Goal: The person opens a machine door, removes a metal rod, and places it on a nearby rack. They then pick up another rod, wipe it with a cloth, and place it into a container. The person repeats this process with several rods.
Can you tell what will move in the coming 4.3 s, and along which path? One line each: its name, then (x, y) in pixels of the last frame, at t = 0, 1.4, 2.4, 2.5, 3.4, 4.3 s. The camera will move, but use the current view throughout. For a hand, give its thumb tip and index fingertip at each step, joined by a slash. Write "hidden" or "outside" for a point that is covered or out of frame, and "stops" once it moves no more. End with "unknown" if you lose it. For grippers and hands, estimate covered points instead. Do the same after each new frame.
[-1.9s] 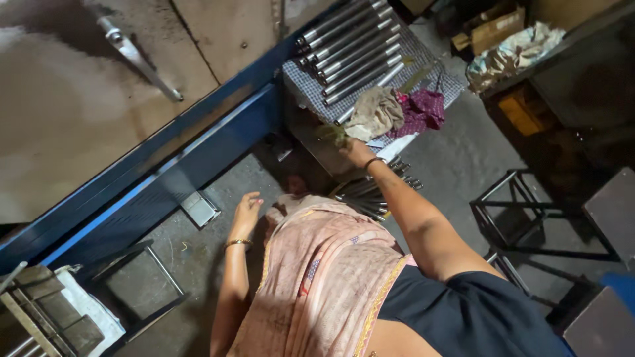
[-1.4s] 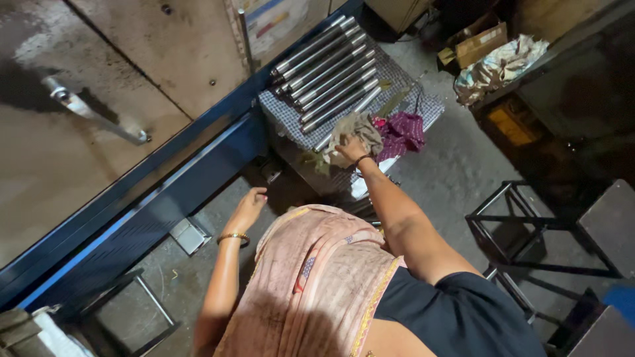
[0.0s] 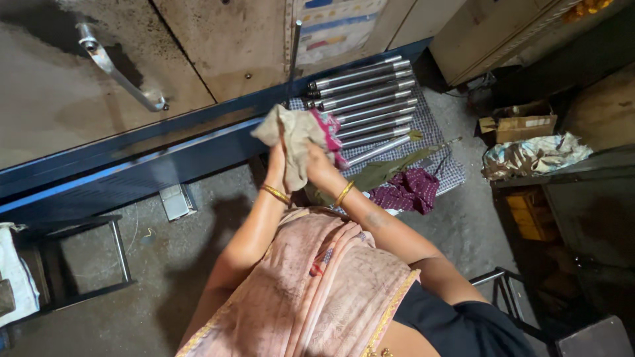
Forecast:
beige and pink rag: (298, 141) (250, 162) (205, 124) (193, 123) (157, 134) (263, 163)
shiny hollow steel rod: (377, 152) (381, 157) (248, 134) (251, 140) (260, 166) (245, 107)
left hand: (285, 122)/(299, 119) (246, 140)/(256, 137) (201, 88)/(207, 79) (194, 83)/(200, 74) (156, 92)/(152, 79) (278, 140)/(256, 124)
right hand: (297, 152)/(294, 138) (356, 182)/(356, 179) (303, 187)/(294, 171) (308, 182)/(300, 157) (320, 212)/(302, 198) (329, 190)/(304, 162)

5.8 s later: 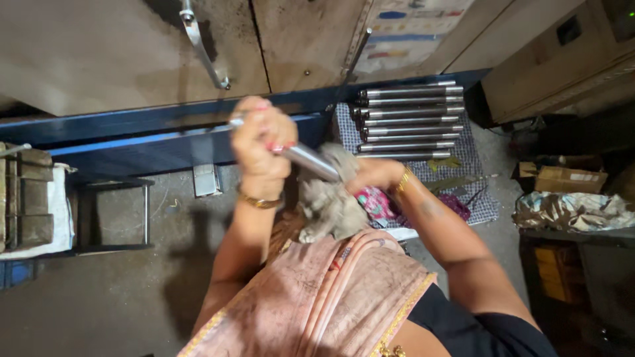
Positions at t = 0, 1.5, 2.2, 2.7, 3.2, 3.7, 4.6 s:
beige and pink rag: (339, 198) (359, 170) (380, 129) (424, 121) (420, 150) (411, 143) (411, 143)
shiny hollow steel rod: (298, 154) (295, 110) (342, 180) (356, 175) (306, 158) (306, 148) (292, 118)
olive green cloth swab on a stick: (442, 184) (442, 184) (442, 184) (442, 184) (442, 184) (424, 186) (456, 146)
left hand: (260, 108)/(262, 113) (321, 131)/(313, 139) (357, 182)/(353, 181) (355, 190)/(353, 189) (318, 168)/(312, 167) (324, 163)/(315, 166) (333, 147)/(325, 146)
right hand: (340, 192)/(319, 161) (361, 145)/(352, 144) (421, 88)/(388, 92) (484, 90)/(453, 96) (441, 119)/(432, 121) (426, 163)/(434, 166) (439, 150)/(451, 138)

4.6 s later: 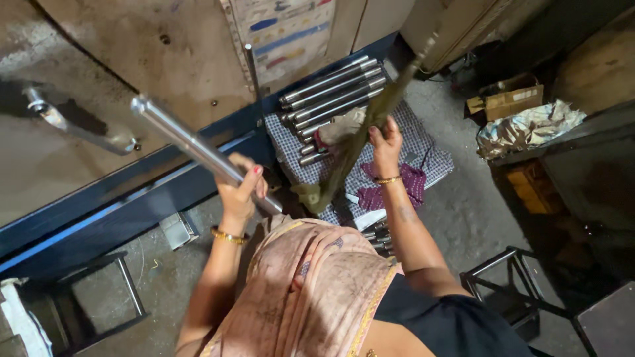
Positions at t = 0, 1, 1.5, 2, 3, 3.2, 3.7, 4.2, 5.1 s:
shiny hollow steel rod: (205, 155) (286, 106) (273, 107) (204, 141) outside outside outside outside (6, 356)
olive green cloth swab on a stick: (365, 129) (302, 156) (296, 174) (283, 173) (216, 243) (246, 247) (208, 262) (209, 266) outside
left hand: (259, 167)/(251, 169) (296, 131)/(295, 119) (290, 132)/(290, 124) (239, 150)/(241, 149) outside outside outside outside (38, 329)/(59, 339)
right hand: (371, 126)/(378, 111) (302, 155)/(295, 145) (306, 157)/(296, 126) (309, 179)/(305, 167) (359, 186)/(349, 175) (380, 187)/(370, 175) (348, 204)/(336, 194) (343, 215)/(330, 200) (130, 353)/(118, 308)

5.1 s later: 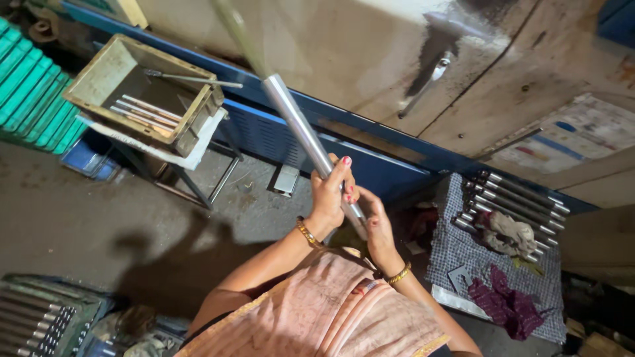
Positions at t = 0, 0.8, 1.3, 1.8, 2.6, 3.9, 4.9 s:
shiny hollow steel rod: (317, 155) (397, 242) (407, 253) (384, 224) (346, 181) (262, 215) (225, 201)
olive green cloth swab on a stick: (296, 121) (419, 240) (472, 280) (471, 263) (463, 263) (420, 246) (420, 246)
left hand: (348, 159)/(340, 173) (384, 255)/(378, 243) (405, 263)/(403, 249) (389, 233)/(384, 223) (351, 186)/(343, 183) (273, 211)/(270, 195) (208, 186)/(221, 197)
right hand: (378, 216)/(358, 189) (471, 224)/(460, 220) (546, 287)/(536, 280) (545, 272)/(540, 264) (538, 247)/(528, 253) (268, 229)/(257, 211) (278, 222)/(267, 192)

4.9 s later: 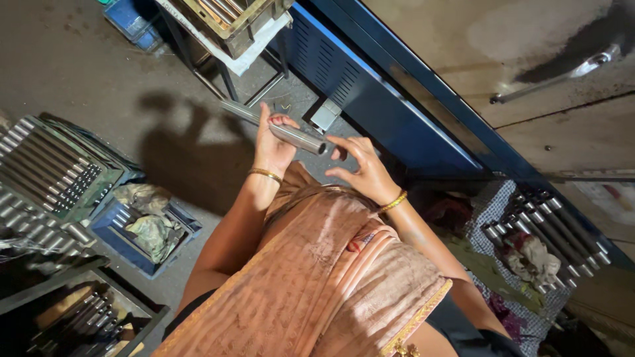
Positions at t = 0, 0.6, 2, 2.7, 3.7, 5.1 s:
shiny hollow steel rod: (274, 127) (306, 151) (253, 120) (272, 84) outside outside
left hand: (262, 104)/(271, 121) (303, 125)/(306, 139) (283, 117)/(280, 123) (145, 2)/(138, 7) outside outside
right hand: (327, 176)/(328, 140) (299, 176)/(298, 151) (304, 170)/(315, 151) (327, 123)/(331, 114) outside (262, 1)/outside

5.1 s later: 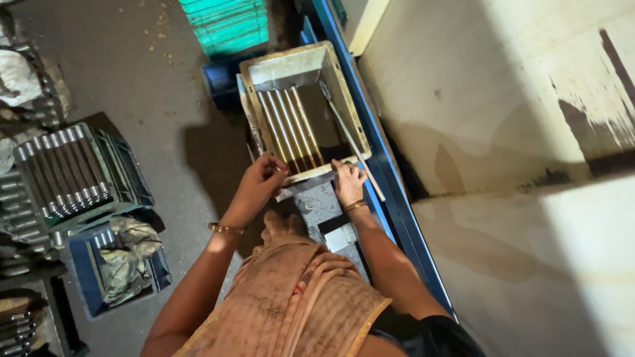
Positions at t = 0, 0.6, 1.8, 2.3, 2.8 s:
left hand: (286, 172)/(283, 171) (335, 242)/(332, 241) outside outside outside
right hand: (334, 171)/(332, 154) (369, 236)/(381, 225) outside outside outside

